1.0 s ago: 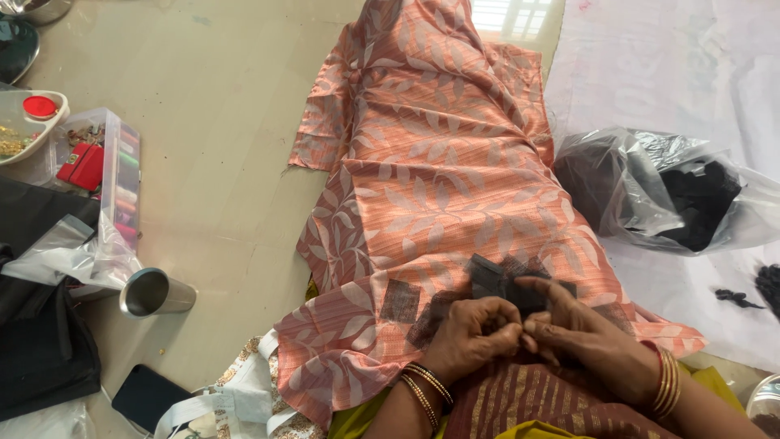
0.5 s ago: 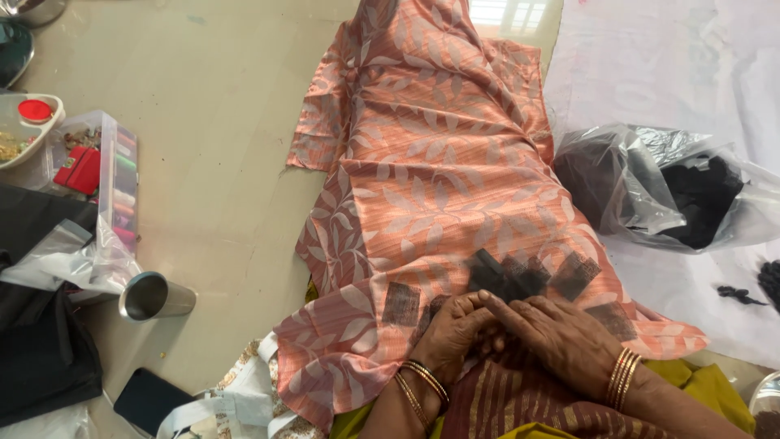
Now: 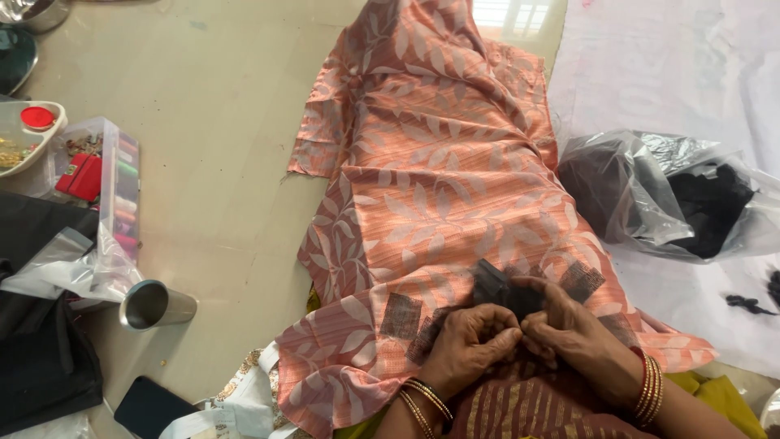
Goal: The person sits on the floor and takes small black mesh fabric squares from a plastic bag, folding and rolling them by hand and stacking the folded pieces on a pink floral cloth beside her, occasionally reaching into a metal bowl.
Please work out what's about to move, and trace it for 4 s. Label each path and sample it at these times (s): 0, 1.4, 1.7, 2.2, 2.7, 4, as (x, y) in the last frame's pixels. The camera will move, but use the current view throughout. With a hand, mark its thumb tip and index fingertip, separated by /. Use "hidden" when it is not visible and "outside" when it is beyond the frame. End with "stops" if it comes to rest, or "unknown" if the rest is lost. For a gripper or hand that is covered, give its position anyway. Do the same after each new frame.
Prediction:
left hand: (515, 333)/(515, 331) (509, 320)/(513, 327) (511, 321)/(516, 322) (522, 337)/(525, 326) (503, 314)/(513, 313) (501, 330)/(506, 326)
right hand: (524, 327)/(512, 279) (528, 328)/(545, 288) (527, 334)/(528, 282) (539, 324)/(550, 290) (528, 331)/(546, 289) (520, 326)/(516, 325)

